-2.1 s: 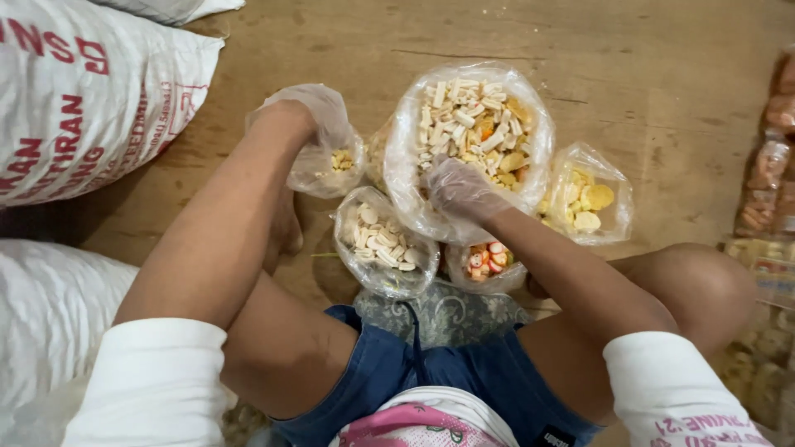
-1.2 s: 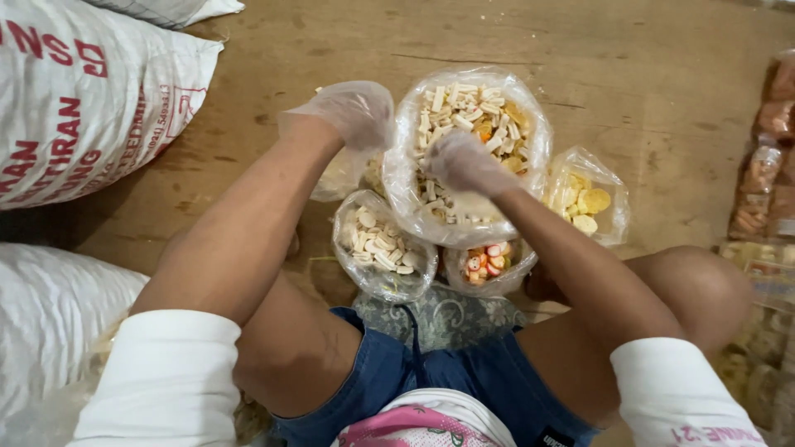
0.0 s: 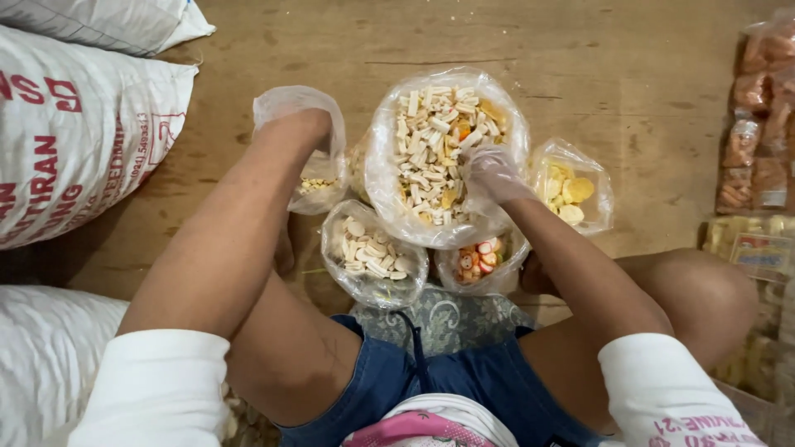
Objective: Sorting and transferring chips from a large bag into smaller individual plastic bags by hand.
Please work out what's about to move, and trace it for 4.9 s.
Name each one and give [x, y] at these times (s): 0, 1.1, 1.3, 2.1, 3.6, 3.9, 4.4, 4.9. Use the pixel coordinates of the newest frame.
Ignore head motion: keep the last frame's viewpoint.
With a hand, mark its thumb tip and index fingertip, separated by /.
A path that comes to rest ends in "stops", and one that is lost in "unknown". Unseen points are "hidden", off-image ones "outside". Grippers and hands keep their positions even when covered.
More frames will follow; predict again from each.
pale yellow round chip: hidden hidden hidden hidden hidden hidden [450, 154] [432, 134]
left hand: [325, 134]/[319, 117] [392, 153]/[384, 148] [414, 148]/[397, 149] [335, 158]/[330, 146] [368, 155]/[364, 137] [312, 163]/[307, 160] [371, 162]/[363, 141] [425, 164]/[413, 130]
right hand: [468, 164]/[465, 164] [473, 171]/[473, 175] [450, 146]/[452, 151] [452, 164]/[454, 161] [463, 161]/[455, 163] [452, 171]/[447, 171] [481, 129]/[492, 140] [439, 127]/[442, 123]

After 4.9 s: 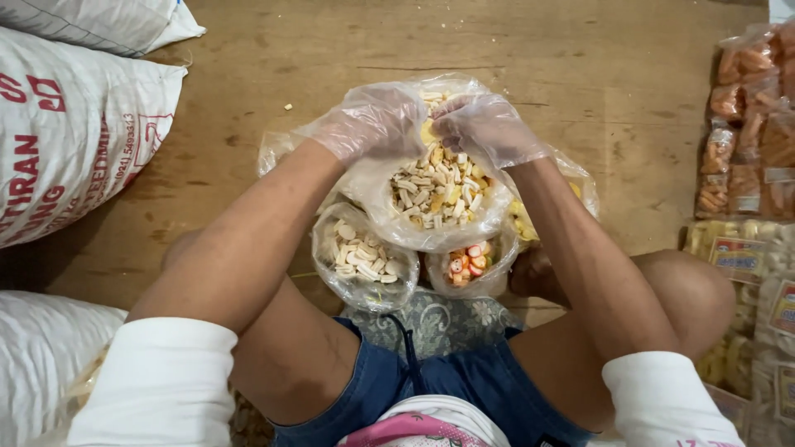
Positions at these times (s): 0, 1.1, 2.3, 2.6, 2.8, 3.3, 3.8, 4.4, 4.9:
pale yellow round chip: [429, 130] hidden hidden [319, 178] [319, 178] hidden hidden hidden hidden
pale yellow round chip: hidden hidden hidden hidden hidden [449, 186] [461, 124] hidden hidden
left hand: [421, 161]/[409, 127] [339, 170]/[338, 147] [381, 156]/[370, 154] [336, 156]/[328, 137] [323, 154]/[307, 145] [371, 167]/[371, 149] [466, 126]/[440, 147] [433, 142]/[428, 155] [443, 149]/[444, 149]
right hand: [436, 123]/[438, 120] [455, 201]/[457, 201] [418, 165]/[419, 157] [466, 196]/[466, 187] [472, 202]/[473, 196] [466, 186]/[454, 188] [471, 137]/[468, 133] [606, 202]/[595, 186] [546, 181]/[557, 177]

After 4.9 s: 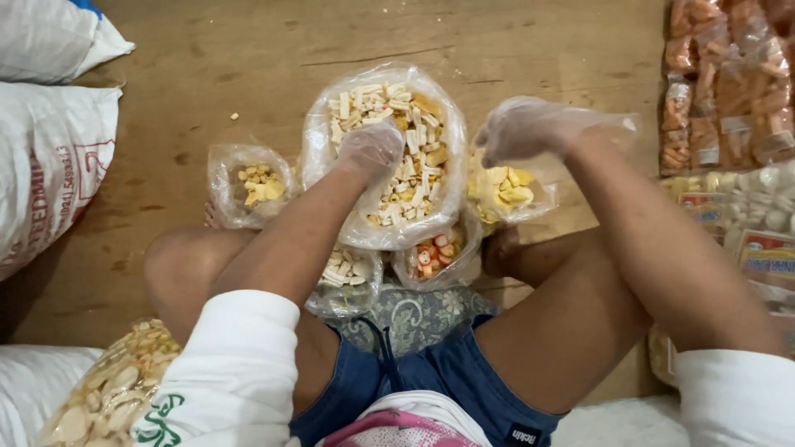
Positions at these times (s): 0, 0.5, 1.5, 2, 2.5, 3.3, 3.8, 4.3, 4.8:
golden orange round chip: [392, 132] [392, 132] [392, 132] [392, 132] [392, 132] [392, 132] [404, 126] [419, 118] [512, 159]
left hand: [387, 144]/[389, 143] [415, 146]/[404, 154] [386, 147]/[380, 139] [336, 164]/[338, 135] [332, 166]/[327, 134] [335, 168]/[326, 136] [371, 142]/[350, 142] [392, 127]/[376, 149] [399, 111]/[379, 133]
right hand: [488, 166]/[501, 158] [481, 139]/[487, 146] [487, 173]/[484, 156] [438, 136]/[449, 136] [446, 126]/[450, 132] [428, 174]/[443, 169] [391, 146]/[394, 147] [431, 125]/[433, 125] [519, 147]/[516, 144]

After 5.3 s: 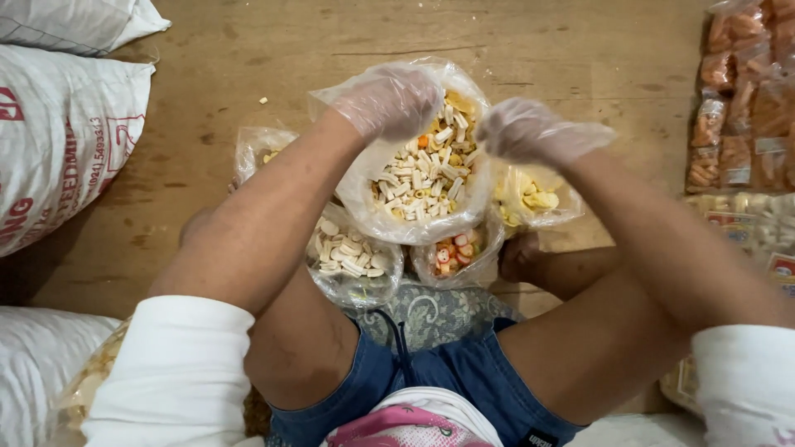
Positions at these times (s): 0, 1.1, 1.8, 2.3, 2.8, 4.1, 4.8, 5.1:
yellow chip piece: hidden hidden hidden hidden hidden hidden [398, 100] [378, 103]
left hand: [423, 101]/[403, 121] [373, 108]/[358, 128] [448, 119]/[425, 134] [420, 121]/[414, 138] [413, 146]/[414, 127] [332, 135]/[331, 141] [389, 108]/[369, 127] [375, 107]/[361, 121]
right hand: [496, 126]/[491, 134] [450, 150]/[462, 160] [455, 124]/[457, 132] [575, 155]/[543, 154] [508, 161]/[514, 157] [433, 122]/[459, 133] [399, 126]/[414, 123] [379, 128]/[396, 123]

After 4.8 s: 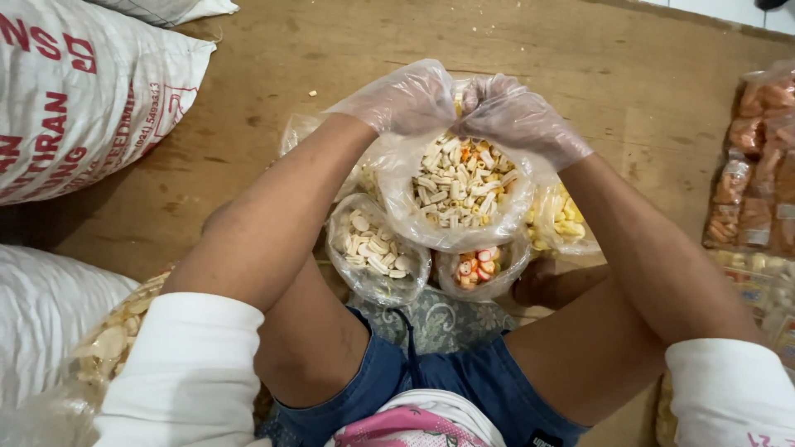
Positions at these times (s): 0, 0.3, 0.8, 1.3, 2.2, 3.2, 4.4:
yellow chip piece: [458, 108] [438, 109] [437, 115] [467, 107] [449, 112] hidden hidden
left hand: [450, 115]/[426, 130] [437, 111]/[419, 123] [447, 102]/[417, 122] [377, 114]/[361, 123] [422, 117]/[417, 129] [366, 172]/[359, 154] [370, 236]/[363, 208]
right hand: [453, 134]/[469, 133] [434, 132]/[451, 130] [438, 124]/[448, 111] [462, 125]/[459, 116] [460, 123]/[463, 121] [449, 229]/[456, 205] [445, 195]/[430, 195]

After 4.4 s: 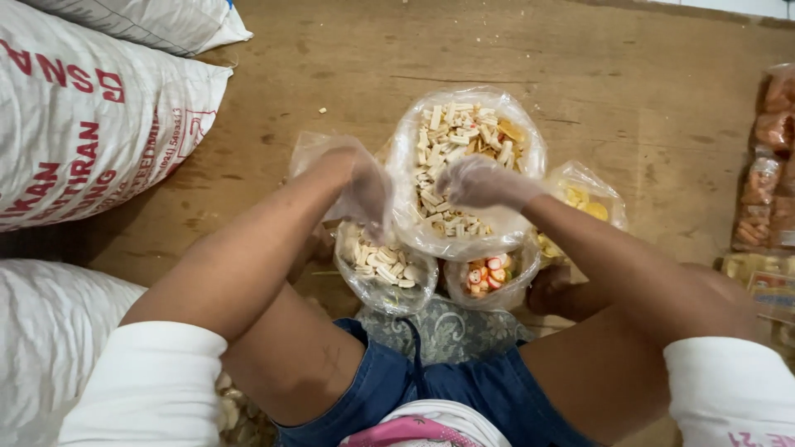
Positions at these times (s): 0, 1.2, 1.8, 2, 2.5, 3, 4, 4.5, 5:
left hand: [378, 241]/[372, 214] [436, 185]/[431, 177] [391, 219]/[382, 202] [402, 209]/[394, 181] [407, 205]/[398, 179] [424, 193]/[417, 188] [453, 158]/[445, 145] [453, 158]/[447, 147] [443, 169]/[437, 148]
right hand: [453, 200]/[439, 200] [458, 161]/[461, 159] [490, 166]/[477, 157] [475, 173]/[465, 168] [472, 190]/[490, 184] [504, 215]/[490, 228] [510, 178]/[508, 177] [496, 167]/[497, 165] [466, 160]/[472, 130]

